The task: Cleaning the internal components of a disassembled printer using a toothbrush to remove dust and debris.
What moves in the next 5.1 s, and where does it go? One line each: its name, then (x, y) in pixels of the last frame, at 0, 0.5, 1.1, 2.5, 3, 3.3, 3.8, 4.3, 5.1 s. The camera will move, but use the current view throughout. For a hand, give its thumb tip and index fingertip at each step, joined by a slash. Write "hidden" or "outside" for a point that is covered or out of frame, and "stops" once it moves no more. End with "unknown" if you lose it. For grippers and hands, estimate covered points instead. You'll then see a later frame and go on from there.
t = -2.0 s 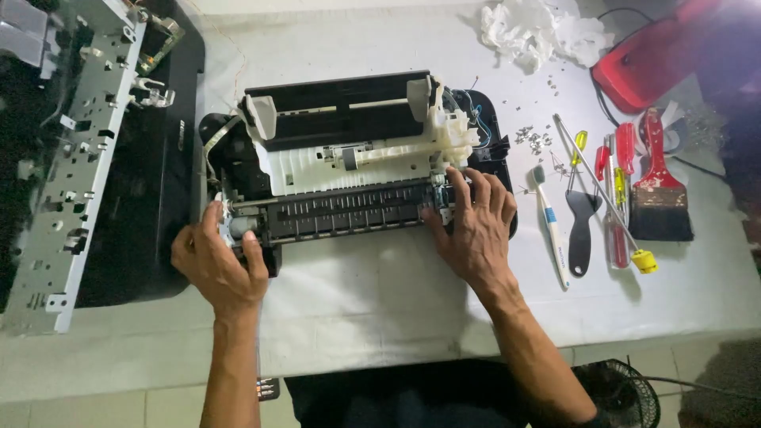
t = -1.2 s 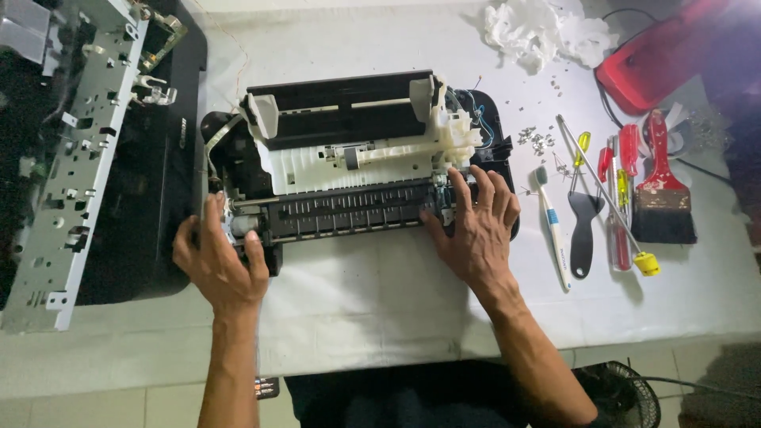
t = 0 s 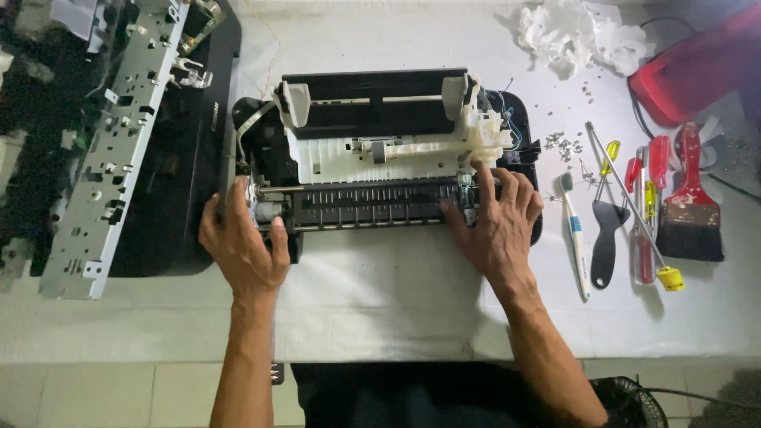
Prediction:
right hand: (442, 207)/(476, 160) (442, 206)/(476, 162) (444, 206)/(476, 162) (445, 206)/(476, 163) (449, 210)/(484, 161) (491, 181)/(497, 161) (473, 168)/(477, 165) (494, 174)/(490, 163) (482, 169)/(475, 165)

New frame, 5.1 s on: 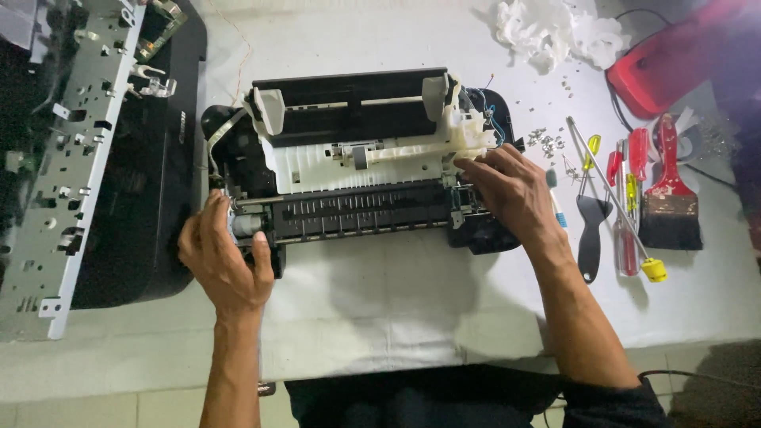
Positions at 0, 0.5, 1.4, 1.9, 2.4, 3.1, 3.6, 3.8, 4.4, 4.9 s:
white plastic printer gear: (230, 219) (227, 218) (226, 236) stops
left hand: (259, 237)/(228, 200) (256, 237)/(227, 204) (371, 227)/(369, 211) (434, 180)/(436, 169) (436, 182)/(443, 165) (455, 172)/(461, 165) (458, 167)/(462, 164) (458, 168)/(463, 163) (443, 175)/(446, 165) (401, 256)/(405, 240)
right hand: (466, 170)/(458, 166) (459, 169)/(460, 165) (475, 187)/(473, 179) (463, 183)/(462, 173) (476, 183)/(470, 169) (486, 179)/(481, 162) (481, 186)/(469, 173) (473, 193)/(458, 184) (537, 199)/(530, 179) (546, 253)/(559, 238)

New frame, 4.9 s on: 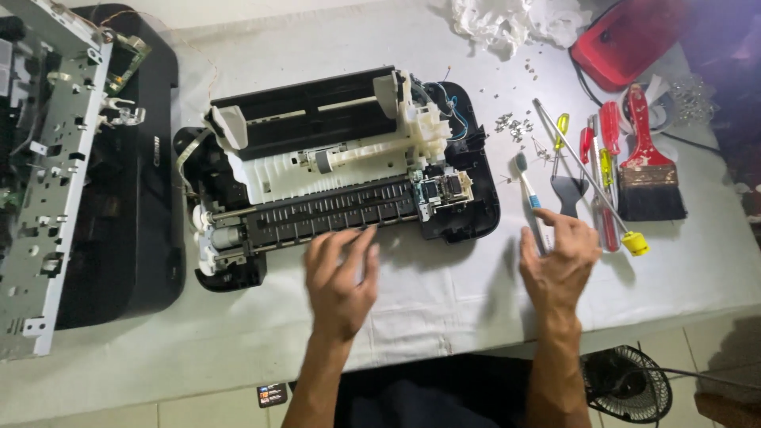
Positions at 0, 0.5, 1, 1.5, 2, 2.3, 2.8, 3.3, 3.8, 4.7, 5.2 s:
white and blue toothbrush: (535, 208) (542, 217) (552, 200) (394, 262) (379, 268) (342, 267) (333, 264) (312, 266) (312, 275) (307, 272) (294, 275)
white plastic printer gear: (204, 247) (204, 247) (205, 230) (200, 228) (211, 242) (211, 239) (210, 238) (209, 235) (214, 235) stops
left hand: (371, 246)/(373, 230) (219, 291)/(189, 282) (259, 232)/(217, 202) (229, 231)/(215, 205) (195, 262)/(195, 242) (202, 258)/(193, 240) (204, 260)/(196, 243) (205, 258)/(199, 246) (209, 253)/(206, 248) (218, 261)/(205, 251) (218, 262)/(205, 250)
right hand: (526, 232)/(536, 216) (544, 233)/(553, 220) (564, 223)/(565, 209) (410, 285)/(400, 254) (396, 292)/(391, 264) (372, 289)/(352, 263) (366, 284)/(343, 260) (333, 295)/(319, 267) (332, 303)/(320, 275) (326, 296)/(317, 270) (319, 302)/(301, 276)

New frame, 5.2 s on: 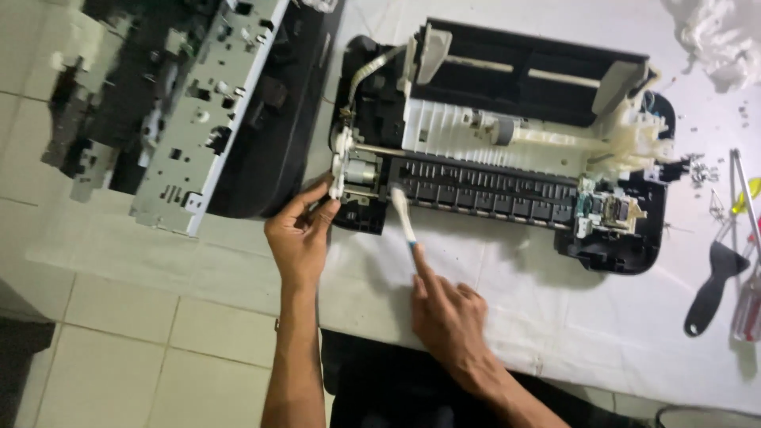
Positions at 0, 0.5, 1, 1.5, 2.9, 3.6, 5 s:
white plastic printer gear: (339, 174) (338, 173) (339, 175) (340, 175) (353, 162) stops
left hand: (338, 201)/(327, 183) (338, 201)/(325, 178) (339, 203)/(328, 185) (335, 202)/(323, 187) (349, 188)/(343, 175) stops
right hand: (418, 280)/(417, 249) (423, 285)/(426, 252) (417, 286)/(422, 252) (419, 288)/(425, 254) (427, 273)/(424, 237) (434, 279)/(428, 242) (425, 274)/(419, 238)

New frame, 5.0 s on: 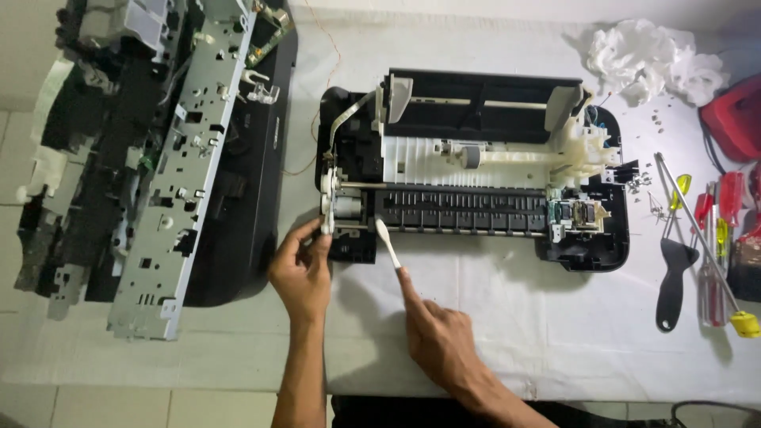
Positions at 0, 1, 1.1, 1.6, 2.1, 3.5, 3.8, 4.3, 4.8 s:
white and blue toothbrush: (398, 269) (399, 265) (410, 270) (408, 266) (415, 268) (426, 265) (427, 262) (442, 274) (438, 262)
right hand: (414, 309)/(403, 273) (411, 304)/(405, 270) (420, 312)/(416, 275) (419, 307)/(412, 270) (424, 309)/(421, 271) (432, 303)/(431, 269) (433, 300)/(434, 266) (446, 313)/(450, 280) (440, 300)/(445, 267)

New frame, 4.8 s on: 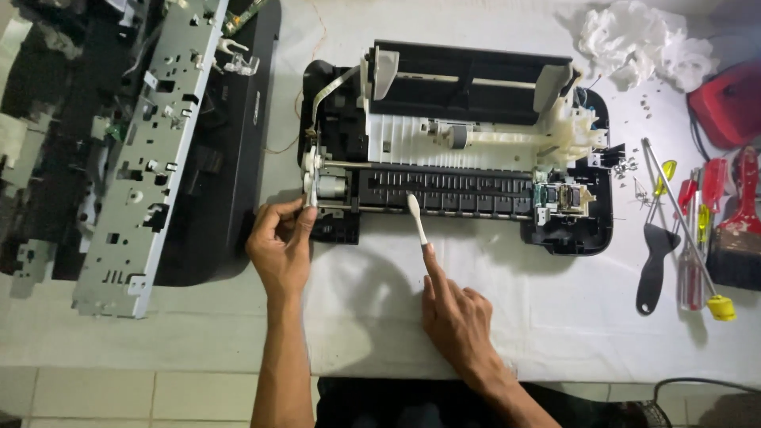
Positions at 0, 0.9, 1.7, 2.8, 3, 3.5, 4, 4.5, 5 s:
white and blue toothbrush: (424, 245) (421, 249) (437, 261) (449, 261) (441, 254) (443, 252) (441, 255) (435, 260) (446, 265)
right hand: (426, 283)/(431, 250) (425, 283)/(426, 253) (444, 294)/(446, 266) (456, 295)/(457, 266) (444, 289)/(447, 259) (447, 287)/(449, 257) (445, 292)/(449, 261) (444, 293)/(441, 264) (455, 297)/(454, 268)

